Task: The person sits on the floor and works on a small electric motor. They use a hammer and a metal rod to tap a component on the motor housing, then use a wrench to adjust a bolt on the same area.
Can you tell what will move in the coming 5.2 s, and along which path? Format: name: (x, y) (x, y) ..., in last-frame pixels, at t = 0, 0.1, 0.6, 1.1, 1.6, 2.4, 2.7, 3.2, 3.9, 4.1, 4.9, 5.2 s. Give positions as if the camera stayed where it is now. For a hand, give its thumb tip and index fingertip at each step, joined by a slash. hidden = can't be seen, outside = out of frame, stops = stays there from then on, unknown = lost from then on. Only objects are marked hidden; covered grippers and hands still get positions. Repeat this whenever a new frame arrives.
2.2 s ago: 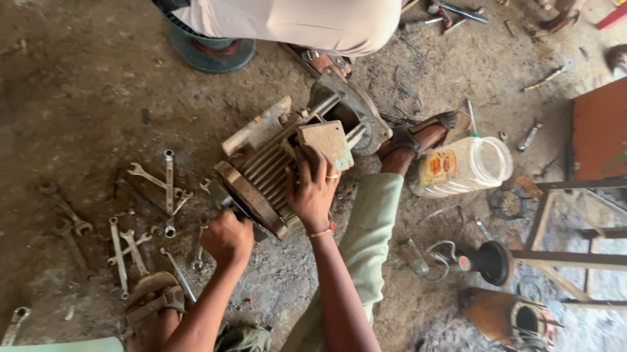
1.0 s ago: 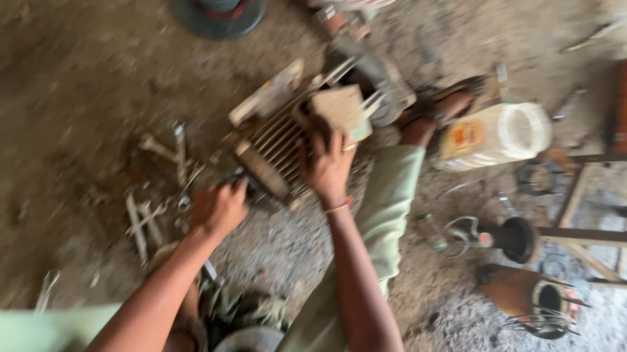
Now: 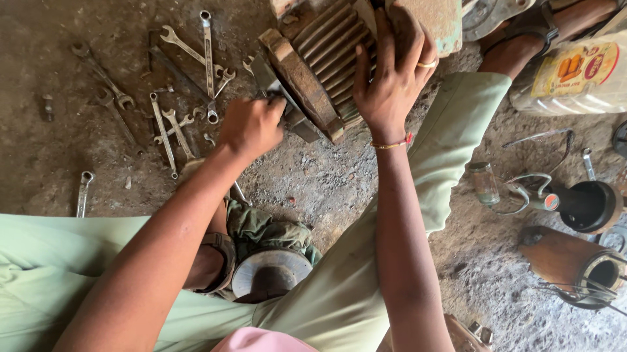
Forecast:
small steel bolt with nut: hidden hidden hidden hidden (314, 100) (311, 139) (313, 141) (307, 122) (286, 4) (290, 17) (283, 20) (280, 15)
left hand: (273, 109)/(281, 97) (281, 106)/(278, 92) (287, 105)/(283, 94) (301, 108)/(282, 105) (298, 107)/(304, 89) (292, 150)/(318, 116) (298, 164)/(310, 124) (290, 136)/(323, 110) (255, 6)/outside (257, 7)/outside (272, 21)/(282, 7) (272, 18)/(286, 1)
right hand: (362, 46)/(384, 12) (363, 45)/(385, 11) (370, 50)/(389, 25) (373, 53)/(390, 36) (365, 65)/(388, 41) (325, 154)/(318, 140) (314, 156)/(337, 135) (310, 145)/(335, 126) (307, 34)/(286, 46) (312, 36)/(288, 64) (297, 36)/(264, 62) (297, 35)/(259, 57)

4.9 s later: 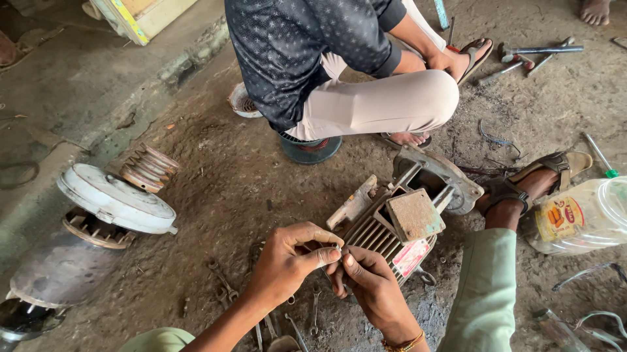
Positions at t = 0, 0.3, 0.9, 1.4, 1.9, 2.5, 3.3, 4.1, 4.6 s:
right hand: (348, 255)/(332, 270) (348, 255)/(330, 268) (353, 255)/(346, 253) (353, 257)/(352, 246) (349, 258)/(348, 249) (345, 261)/(347, 251) (344, 260)/(345, 253) (355, 260)/(349, 273) (358, 259)/(352, 268)

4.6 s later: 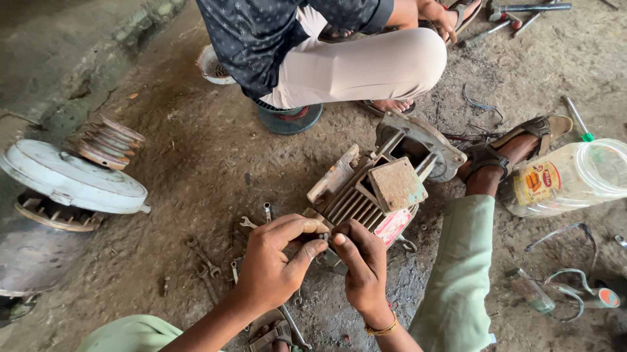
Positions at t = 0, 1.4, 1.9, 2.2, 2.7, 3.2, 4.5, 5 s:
left hand: (321, 242)/(322, 230) (320, 253)/(315, 241) (325, 234)/(313, 215) unknown
right hand: (342, 235)/(335, 244) (450, 244)/(449, 243) (322, 317)/(320, 300) (303, 341)/(306, 333) (301, 300)/(301, 299) (297, 307)/(296, 304) (352, 255)/(348, 246) (362, 282)/(384, 272)

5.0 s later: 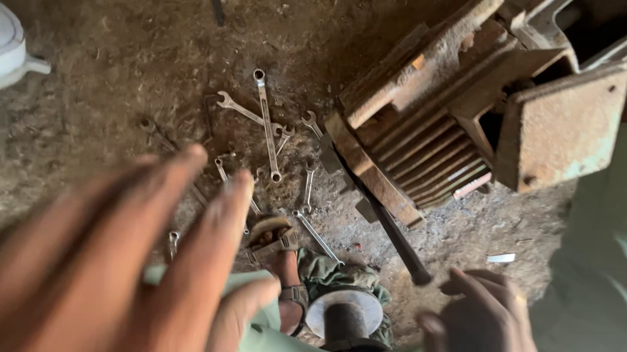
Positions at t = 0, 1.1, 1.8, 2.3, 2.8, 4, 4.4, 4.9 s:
dark metal rod (chisel): (390, 230) (362, 240) (366, 270) (366, 270) hidden (408, 284) (404, 267) (379, 214)
left hand: (248, 299)/(227, 176) (248, 273)/(217, 184) (207, 286)/(165, 239) (239, 267)/(182, 219) (245, 243)/(226, 161) (286, 165)/(282, 109) (338, 189)/(378, 137) (361, 181)/(391, 135)
right hand: (414, 289)/(449, 272) (424, 213)/(470, 139) (480, 308)/(520, 236) (444, 216)/(495, 193) (398, 193)/(438, 162) (411, 270)/(465, 258) (415, 258)/(438, 244) (421, 264)/(425, 256)

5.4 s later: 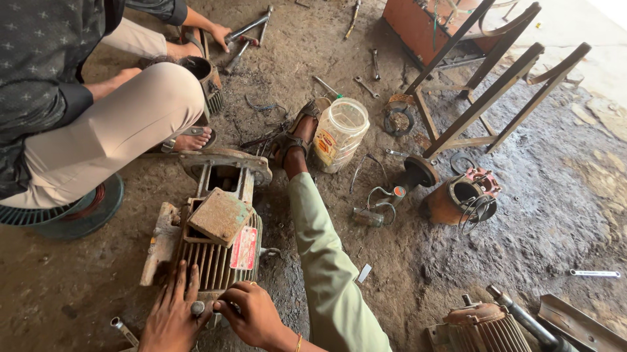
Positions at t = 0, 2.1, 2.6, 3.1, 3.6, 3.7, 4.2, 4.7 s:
dark metal rod (chisel): (198, 309) (228, 291) (232, 277) (235, 275) (233, 277) (233, 276) (234, 277) (228, 285)
heavy hammer with metal handle: (243, 30) (280, 196) (323, 238) (301, 254) (296, 263) (310, 254) (308, 260) (291, 268)
left hand: (215, 305)/(193, 260) (241, 290)/(231, 256) (244, 284)/(236, 250) stops
right hand: (216, 305)/(223, 305) (202, 202)/(195, 186) (264, 289)/(260, 283) (248, 307)/(252, 306) (256, 308)/(257, 310) (254, 303)/(259, 308) (249, 317)/(246, 313) (256, 322)/(247, 302)

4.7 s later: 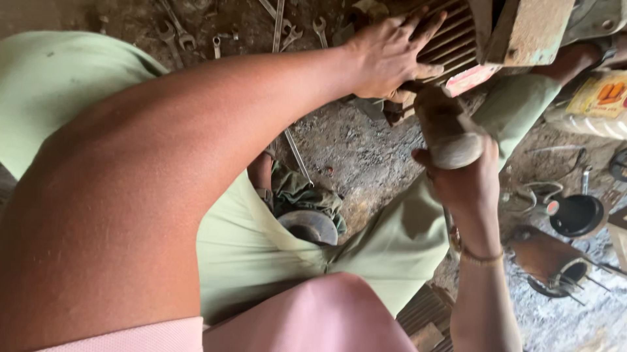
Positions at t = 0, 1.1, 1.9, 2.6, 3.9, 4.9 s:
heavy hammer with metal handle: (451, 147) (505, 192) (457, 150) (526, 212) (580, 218) (558, 192)
left hand: (415, 105)/(449, 68) (406, 104)/(439, 70) (406, 107)/(443, 70) (401, 108)/(443, 69) (396, 101)/(437, 68) (401, 102)/(441, 69)
right hand: (413, 158)/(433, 135) (455, 188)/(463, 179) (436, 155)/(446, 150) (434, 170)/(441, 134) (448, 161)/(456, 143) (454, 150)/(474, 118)

